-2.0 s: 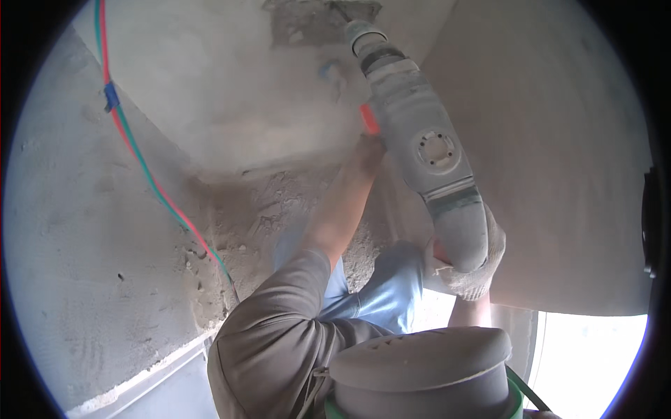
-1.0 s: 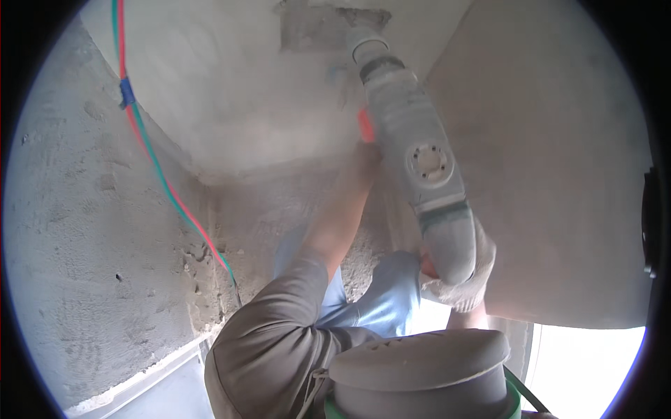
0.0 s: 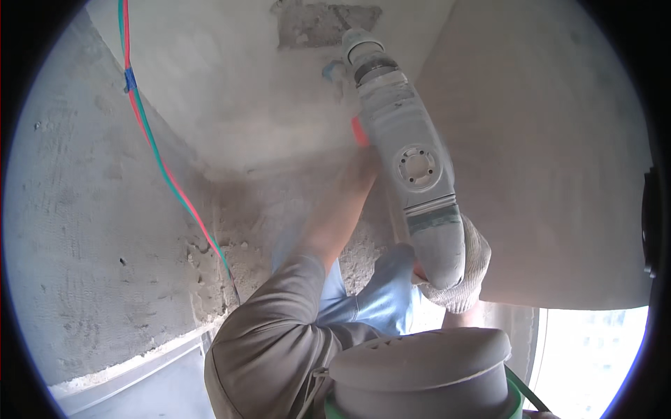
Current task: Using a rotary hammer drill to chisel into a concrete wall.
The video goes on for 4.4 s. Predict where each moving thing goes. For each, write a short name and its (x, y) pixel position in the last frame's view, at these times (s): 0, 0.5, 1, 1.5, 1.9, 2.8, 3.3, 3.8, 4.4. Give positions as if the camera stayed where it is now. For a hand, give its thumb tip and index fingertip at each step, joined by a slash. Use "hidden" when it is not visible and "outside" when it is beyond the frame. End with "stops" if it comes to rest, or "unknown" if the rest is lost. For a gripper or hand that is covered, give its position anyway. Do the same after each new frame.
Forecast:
grey and green rotary hammer drill: (409, 150) (416, 129) (412, 144) (395, 132) (417, 136) (406, 130) (426, 126) (412, 127) (428, 145)
left hand: (357, 112)/(381, 93) (359, 71)/(378, 56) (387, 80)/(398, 76) (374, 71)/(389, 67) (358, 77)/(376, 69) (364, 109)/(384, 96) (394, 87)/(401, 78) (391, 91)/(402, 81) (373, 98)/(391, 89)
right hand: (412, 262)/(443, 212) (403, 241)/(423, 204) (412, 249)/(435, 211) (406, 239)/(428, 200) (420, 242)/(441, 205) (404, 239)/(428, 210) (432, 216)/(450, 187) (413, 230)/(437, 187) (435, 253)/(453, 221)

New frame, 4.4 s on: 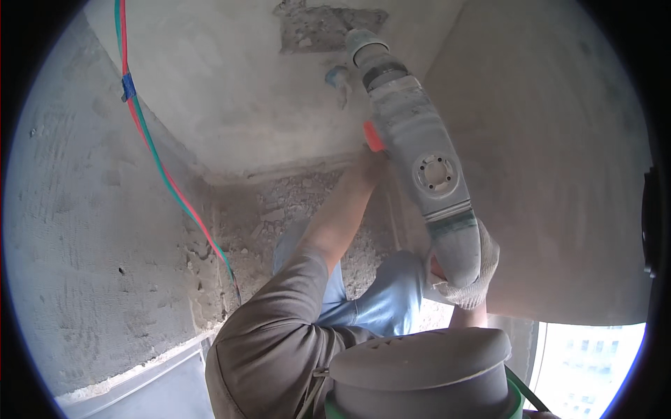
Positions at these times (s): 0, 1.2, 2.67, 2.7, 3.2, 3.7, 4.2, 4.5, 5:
grey and green rotary hammer drill: (425, 155) (397, 122) (357, 89) (353, 89) (358, 103) (250, 65) (338, 127) (299, 164) (332, 161)
left hand: (370, 107)/(387, 98) (363, 100)/(375, 89) (334, 106)/(350, 100) (334, 108)/(350, 103) (335, 125)/(337, 119) (296, 152)/(299, 146) (322, 218)/(351, 197) (320, 194)/(328, 206) (338, 217)/(338, 217)
right hand: (432, 261)/(450, 229) (401, 241)/(422, 201) (426, 125)/(425, 103) (431, 122)/(424, 97) (456, 130)/(438, 113) (252, 56)/(321, 57) (330, 145)/(355, 149) (293, 143)/(320, 130) (362, 214)/(402, 150)

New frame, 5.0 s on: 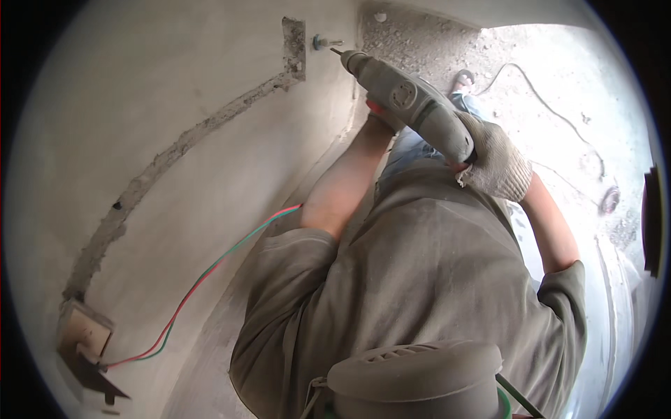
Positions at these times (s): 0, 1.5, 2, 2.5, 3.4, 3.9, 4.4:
grey and green rotary hammer drill: (411, 105) (380, 128) (371, 128) (375, 134) (373, 129) (370, 128) (367, 132)
left hand: (431, 99)/(428, 94) (344, 125)/(338, 131) (336, 121)/(332, 127) (343, 119)/(339, 126) (338, 123)/(335, 129) (337, 120)/(335, 121) (337, 121)/(332, 127)
right hand: (462, 164)/(447, 121) (402, 133)/(403, 136) (394, 131)/(393, 133) (399, 133)/(398, 133) (392, 136)/(394, 138) (391, 136)/(392, 135) (394, 131)/(393, 129)

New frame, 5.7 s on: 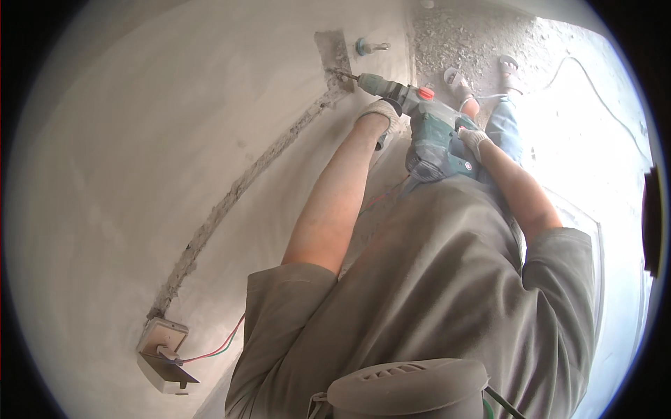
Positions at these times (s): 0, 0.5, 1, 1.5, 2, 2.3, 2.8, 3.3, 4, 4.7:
left hand: (398, 121)/(394, 121) (390, 122)/(391, 122) (391, 124)/(388, 124) (390, 123)/(388, 125) (394, 125)/(390, 127) (397, 124)/(393, 126) (394, 127)/(390, 129) (392, 130)/(389, 134) (394, 128)/(388, 131) (395, 133)/(394, 135)

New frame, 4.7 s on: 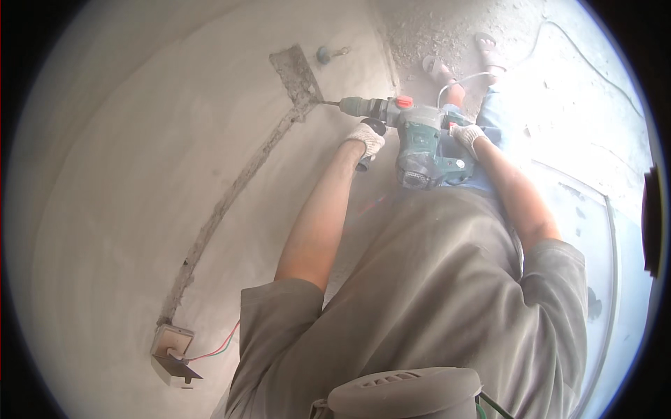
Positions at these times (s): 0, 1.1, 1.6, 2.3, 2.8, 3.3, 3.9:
grey and green rotary hammer drill: (419, 133) (426, 124) (428, 128) (419, 128) (428, 135) (430, 99) (424, 126)
left hand: (383, 138)/(382, 140) (383, 132)/(385, 130) (385, 133)/(383, 135) (381, 133)/(378, 138) (389, 135)/(385, 137) (397, 135)/(390, 129) (385, 113)/(395, 98)
right hand: (449, 123)/(455, 122) (454, 119)/(458, 122) (452, 123)/(454, 122) (445, 124)/(441, 124) (450, 122)/(447, 126) (466, 94)/(477, 91) (449, 166)/(439, 139)

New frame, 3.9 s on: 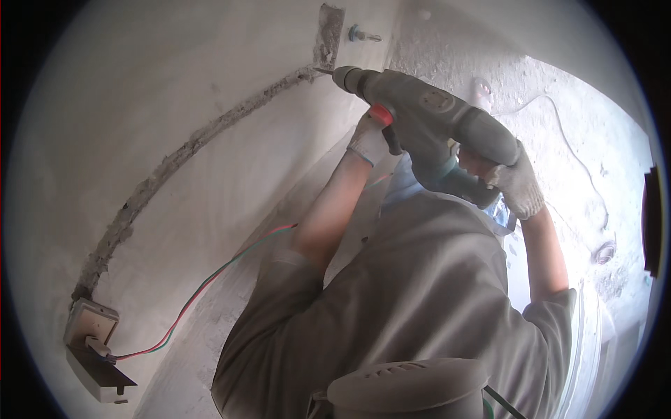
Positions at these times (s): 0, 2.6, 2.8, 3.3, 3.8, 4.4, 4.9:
grey and green rotary hammer drill: (432, 126) (416, 149) (405, 147) (391, 142) (389, 109) (425, 112) (403, 114)
left hand: (384, 101)/(395, 92) (405, 107)/(408, 94) (405, 106)/(397, 86) (404, 100)/(395, 82) (402, 97)/(407, 91) (392, 106)/(397, 98) (366, 96)/(376, 92)
right hand: (470, 167)/(459, 142) (457, 242)/(459, 186) (447, 224)/(444, 184) (429, 230)/(427, 182) (423, 218)/(425, 167) (475, 182)/(481, 160) (433, 180)/(438, 152)

